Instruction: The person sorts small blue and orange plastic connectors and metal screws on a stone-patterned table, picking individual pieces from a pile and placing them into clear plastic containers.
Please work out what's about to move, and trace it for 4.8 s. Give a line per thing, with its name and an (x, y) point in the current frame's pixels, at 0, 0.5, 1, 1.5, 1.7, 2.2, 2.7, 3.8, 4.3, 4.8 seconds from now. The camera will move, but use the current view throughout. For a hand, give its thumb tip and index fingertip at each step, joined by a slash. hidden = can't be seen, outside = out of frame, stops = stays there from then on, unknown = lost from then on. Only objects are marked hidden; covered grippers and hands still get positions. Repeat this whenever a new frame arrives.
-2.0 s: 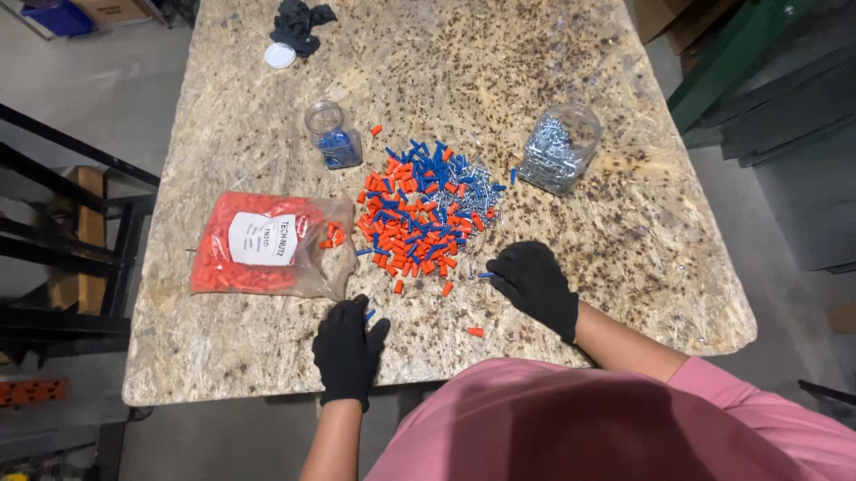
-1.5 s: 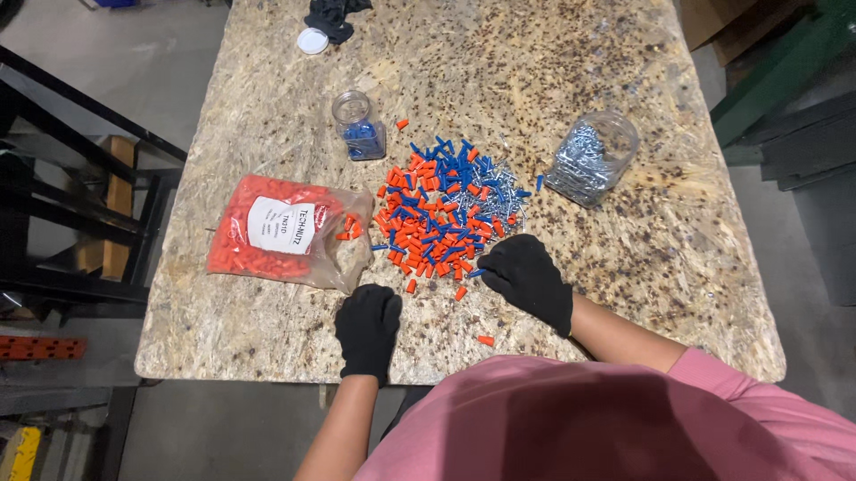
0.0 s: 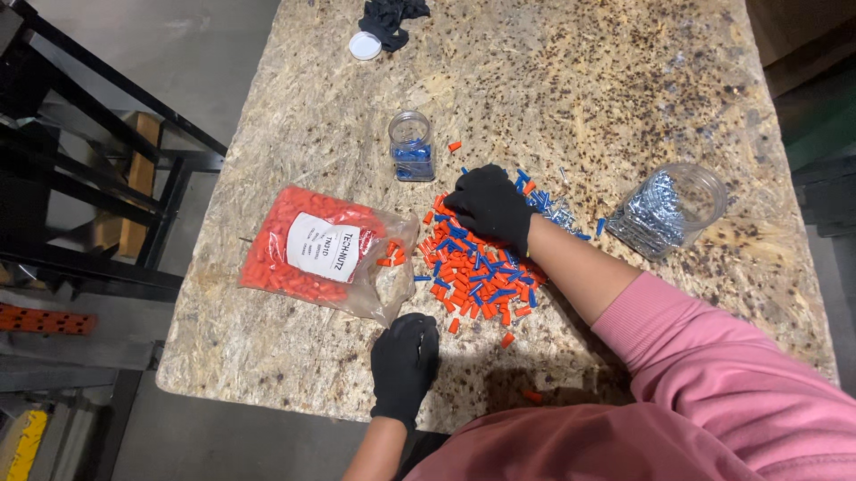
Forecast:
blue plastic anchor: hidden hidden hidden (432, 338) (432, 338) (432, 338) (432, 338) (415, 292) (405, 131) hidden
left hand: (431, 328)/(437, 328) (430, 331)/(435, 325) (427, 330)/(434, 326) (422, 327)/(403, 295) (421, 327)/(394, 293) (424, 325)/(388, 292) (400, 327)/(380, 293) (381, 315)/(366, 292) (370, 335)/(371, 301) (388, 319)/(376, 301)
right hand: (454, 214)/(448, 203) (455, 193)/(463, 204) (396, 130)/(392, 120) (433, 199)/(428, 199) (438, 208)/(428, 215) (418, 208)/(436, 205) (419, 132)/(420, 125) (415, 276)/(435, 264) (406, 119)/(409, 111) (426, 247)/(433, 236)

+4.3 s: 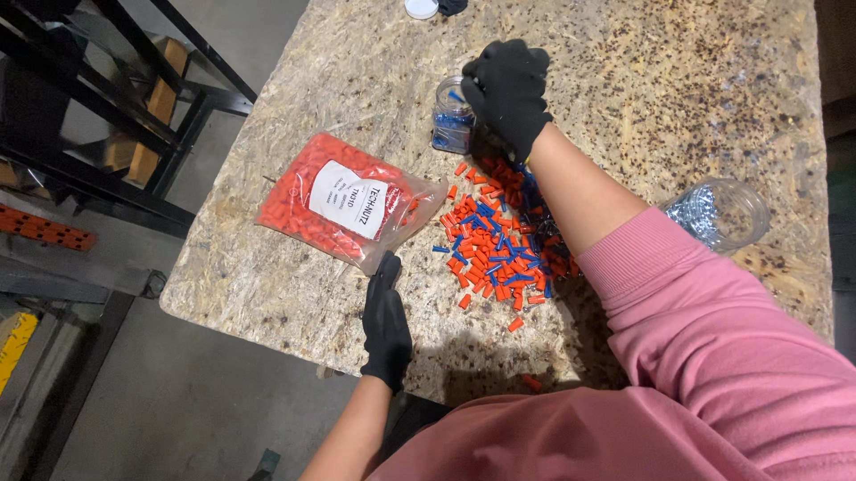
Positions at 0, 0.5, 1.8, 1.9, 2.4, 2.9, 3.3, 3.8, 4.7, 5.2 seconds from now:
left hand: (390, 294)/(395, 262) (408, 283)/(399, 263) (398, 296)/(426, 291) stops
right hand: (462, 83)/(465, 76) (457, 219)/(465, 209) (487, 159)/(490, 155) (485, 205)/(486, 191) (481, 212)/(489, 206) (476, 80)/(475, 78) (519, 72)/(514, 63) (564, 203)/(567, 193) (511, 142)/(512, 142) (463, 112)/(459, 104)

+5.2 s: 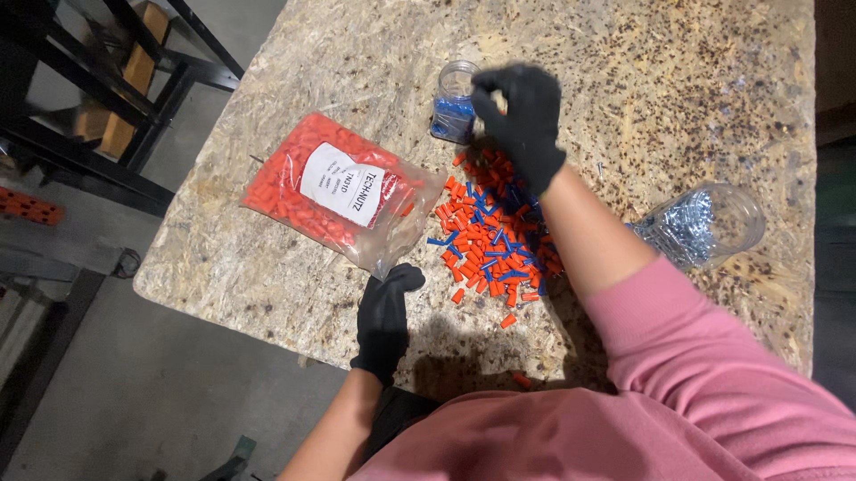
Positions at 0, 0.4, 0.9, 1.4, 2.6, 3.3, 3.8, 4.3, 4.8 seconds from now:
orange wire connector: (520, 379) (520, 379) (520, 379) (520, 379) (582, 303) hidden hidden hidden hidden
left hand: (394, 286)/(418, 282) (395, 287)/(419, 275) (392, 287)/(418, 276) (393, 284)/(417, 276) (399, 283)/(422, 277) (403, 282)/(423, 273) (423, 298)/(431, 282) (442, 315)/(445, 280) (444, 315)/(446, 277)
right hand: (469, 97)/(464, 88) (417, 239)/(445, 241) (450, 129)/(469, 127) (457, 86)/(458, 77) (557, 315)/(561, 320) (540, 293)/(558, 301) (556, 271)/(567, 274) (474, 74)/(478, 63) (573, 169)/(567, 189)

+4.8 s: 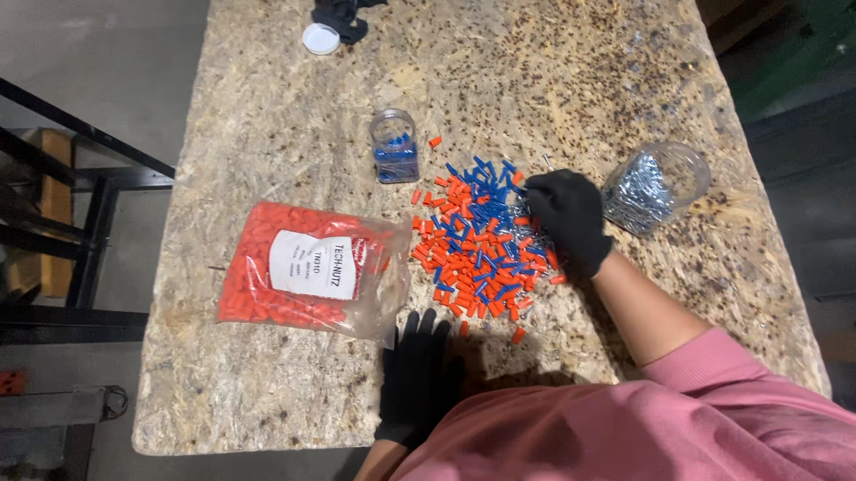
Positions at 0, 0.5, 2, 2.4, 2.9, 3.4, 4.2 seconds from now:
right hand: (527, 189)/(527, 205) (583, 204)/(581, 214) (537, 202)/(541, 194) (547, 210)/(555, 221) (450, 140)/(443, 127) (426, 119)/(416, 105) (481, 220)/(486, 221)

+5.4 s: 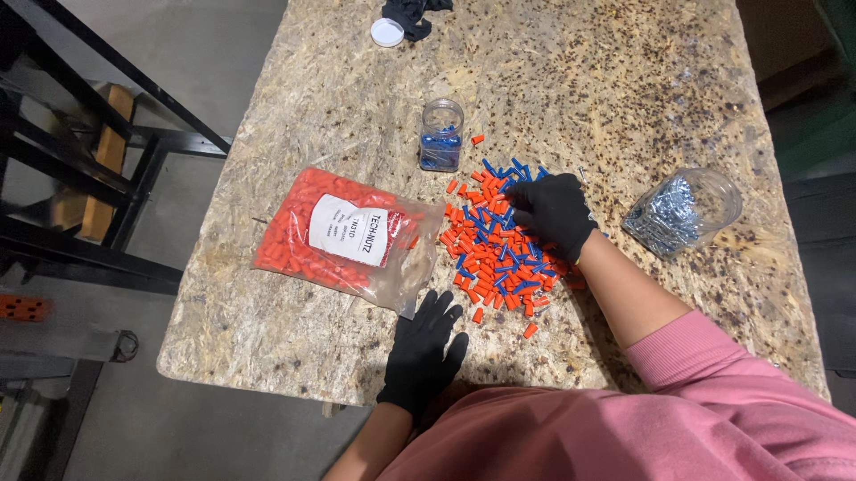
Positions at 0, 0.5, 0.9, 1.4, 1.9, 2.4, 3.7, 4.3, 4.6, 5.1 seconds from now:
right hand: (517, 214)/(510, 200) (520, 197)/(517, 206) (512, 185)/(515, 192) (446, 110)/(442, 100) (510, 136)/(513, 137) (519, 155)/(522, 164) (482, 153)/(479, 148) (468, 96)/(465, 87) (505, 166)/(495, 163) (505, 168)/(500, 165)

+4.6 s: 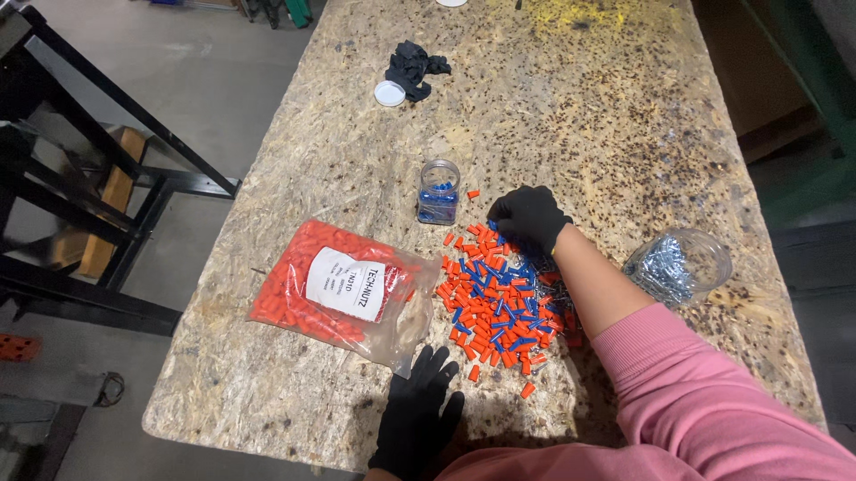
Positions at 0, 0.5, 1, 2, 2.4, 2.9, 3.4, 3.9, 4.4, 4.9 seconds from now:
right hand: (501, 223)/(491, 219) (502, 225)/(497, 222) (487, 222)/(505, 233) (473, 190)/(478, 198) (497, 215)/(490, 227) (458, 176)/(456, 168) (529, 186)/(531, 186) (535, 219)/(538, 222) (493, 181)/(495, 169) (500, 181)/(506, 182)

